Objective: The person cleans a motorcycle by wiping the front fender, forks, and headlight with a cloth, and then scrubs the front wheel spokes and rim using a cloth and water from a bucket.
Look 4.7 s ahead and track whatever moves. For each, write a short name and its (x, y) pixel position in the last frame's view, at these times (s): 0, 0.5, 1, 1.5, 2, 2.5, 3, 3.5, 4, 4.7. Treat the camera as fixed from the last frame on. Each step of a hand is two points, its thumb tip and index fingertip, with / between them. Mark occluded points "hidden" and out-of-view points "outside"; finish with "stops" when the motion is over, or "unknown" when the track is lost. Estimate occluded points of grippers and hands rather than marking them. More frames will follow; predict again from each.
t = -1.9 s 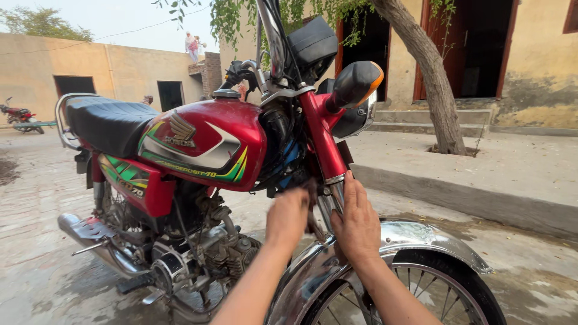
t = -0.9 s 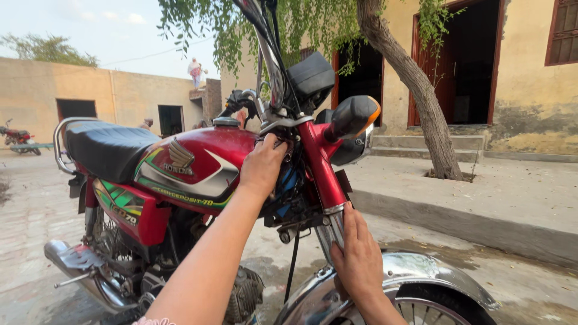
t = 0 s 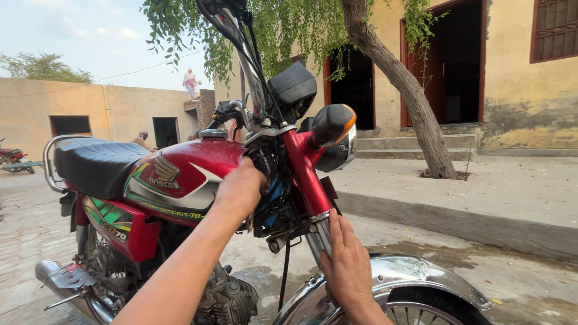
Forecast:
dark maroon patterned cloth: (258, 167) (261, 146) (288, 190) (247, 159) (265, 151) (250, 204) (297, 177) (299, 140) (296, 140) hidden
left hand: (252, 190)/(263, 187) (278, 156)/(280, 156) (282, 207)/(288, 188) (230, 149)/(227, 132) (252, 143)/(259, 128) (244, 231)/(245, 228) (282, 183)/(293, 166) (314, 158)/(312, 142) (315, 162)/(306, 136) (352, 147)/(358, 126)
right hand: (326, 257)/(337, 208) (325, 255)/(337, 206) (327, 257)/(340, 208) (327, 257)/(340, 208) (326, 254)/(340, 208) (326, 257)/(338, 208) (326, 259)/(339, 209) (325, 258)/(339, 209) (328, 259)/(342, 211) (333, 278)/(351, 229)

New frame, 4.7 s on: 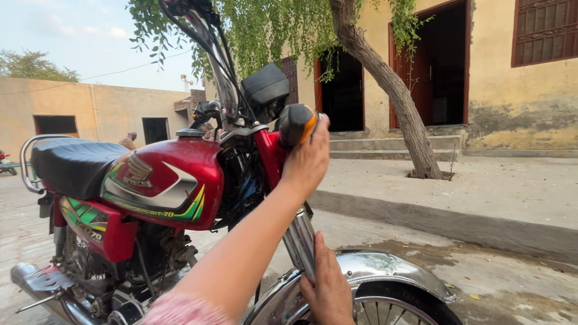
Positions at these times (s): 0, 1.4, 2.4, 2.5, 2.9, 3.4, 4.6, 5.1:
dark maroon patterned cloth: hidden (255, 132) (209, 183) (211, 183) (206, 147) (208, 202) (152, 216) (197, 248)
left hand: (323, 149)/(328, 129) (280, 149)/(268, 124) (220, 202)/(211, 172) (226, 205)/(219, 174) (221, 155)/(212, 141) (222, 221)/(215, 198) (146, 208)/(131, 217) (199, 258)/(182, 232)
right hand: (306, 279)/(323, 230) (308, 281)/(324, 233) (294, 257)/(315, 213) (294, 258)/(315, 213) (293, 260)/(314, 215) (296, 261)/(318, 219) (302, 267)/(325, 222) (303, 268)/(322, 224)

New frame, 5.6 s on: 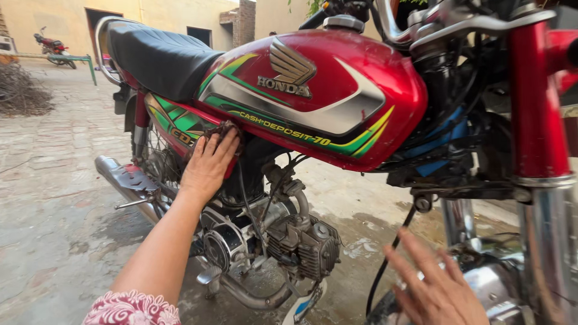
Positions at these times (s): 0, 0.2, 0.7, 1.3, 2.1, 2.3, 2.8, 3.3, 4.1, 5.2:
dark maroon patterned cloth: (223, 134) (220, 141) (223, 179) (255, 156) (280, 153) (269, 151) (241, 145) (262, 188) (223, 200) (298, 257)
left hand: (222, 161)/(236, 137) (223, 170)/(234, 146) (221, 197)/(230, 182) (259, 157)/(258, 153) (286, 153)/(282, 153) (278, 141)/(274, 133) (271, 159)/(252, 136) (259, 189)/(257, 178) (229, 219)/(230, 216) (299, 236)/(297, 232)
right hand: (403, 284)/(397, 243) (398, 292)/(396, 262) (396, 290)/(398, 268) (393, 292)/(397, 271) (393, 301)/(391, 277) (391, 299)/(388, 278) (391, 302)/(386, 278) (384, 302)/(383, 275) (376, 297)/(378, 274) (373, 309)/(373, 286)

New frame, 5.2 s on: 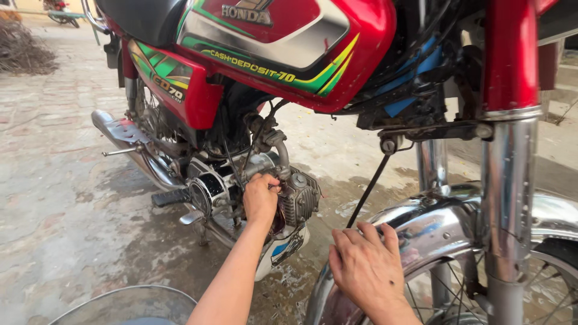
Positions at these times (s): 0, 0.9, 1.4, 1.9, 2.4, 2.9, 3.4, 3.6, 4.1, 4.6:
dark maroon patterned cloth: (275, 208) (278, 219) (281, 235) (295, 192) (285, 190) (280, 191) (314, 244) (286, 258) (310, 271) (397, 208)
left hand: (276, 188)/(274, 184) (279, 192)/(282, 188) (288, 206)/(288, 199) (311, 213)/(311, 211) (311, 210)/(311, 207) (306, 209)/(308, 208) (301, 251)/(311, 253) (287, 228)/(291, 221) (301, 244)/(315, 232) (305, 233)/(314, 220)
right hand: (332, 248)/(335, 228) (326, 260)/(331, 242) (334, 266)/(337, 245) (386, 225)/(388, 213) (387, 227)/(389, 216) (387, 226)/(389, 217) (383, 230)/(383, 220) (369, 241)/(368, 223) (312, 267)/(309, 229) (384, 217)/(391, 202)

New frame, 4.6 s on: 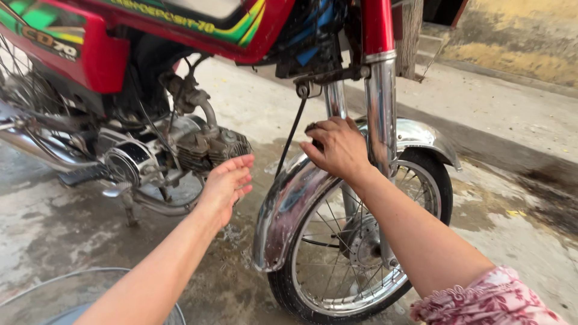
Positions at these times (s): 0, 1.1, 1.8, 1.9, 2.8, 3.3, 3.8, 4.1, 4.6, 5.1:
dark maroon patterned cloth: (315, 137) (263, 219) (280, 178) (281, 179) (376, 249) (406, 307) outside outside (354, 286) (320, 293)
left hand: (248, 172)/(253, 160) (246, 164)/(253, 155) (265, 184)/(269, 174) (268, 185)/(272, 174) (305, 248)/(316, 224) (281, 301)/(298, 281) (293, 321)/(308, 304) (293, 322)/(318, 305) (282, 309)/(302, 300) (281, 312)/(298, 299)
right hand: (307, 145)/(311, 135) (261, 251)/(254, 232) (273, 207)/(270, 191) (272, 209)/(268, 190) (381, 263)/(371, 246) (411, 312)/(412, 301) outside outside (347, 296)/(355, 282) (319, 321)/(317, 292)

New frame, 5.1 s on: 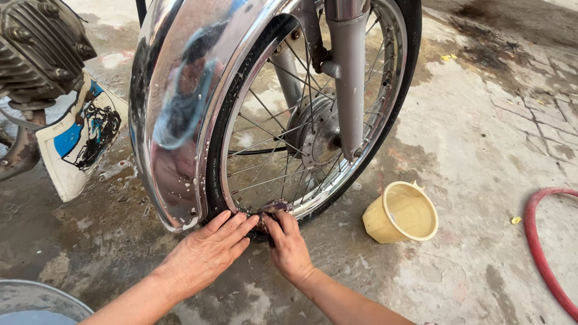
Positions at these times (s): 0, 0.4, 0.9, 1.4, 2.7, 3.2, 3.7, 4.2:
dark maroon patterned cloth: (272, 215) (313, 202) (305, 209) (279, 218) (293, 218) (316, 198) (264, 216) (292, 221)
left hand: (226, 259)/(244, 235) (220, 257)/(243, 237) (229, 254)/(252, 228) (234, 251)/(253, 227) (235, 258)/(254, 233) (238, 252)/(256, 225) (232, 275)/(246, 258) (250, 302)/(263, 301)
right hand: (277, 244)/(268, 216) (325, 220)/(313, 209) (312, 230)/(300, 211) (290, 245)/(277, 224) (292, 247)/(283, 225) (321, 219)/(313, 205) (270, 243)/(255, 221) (298, 243)/(284, 226)

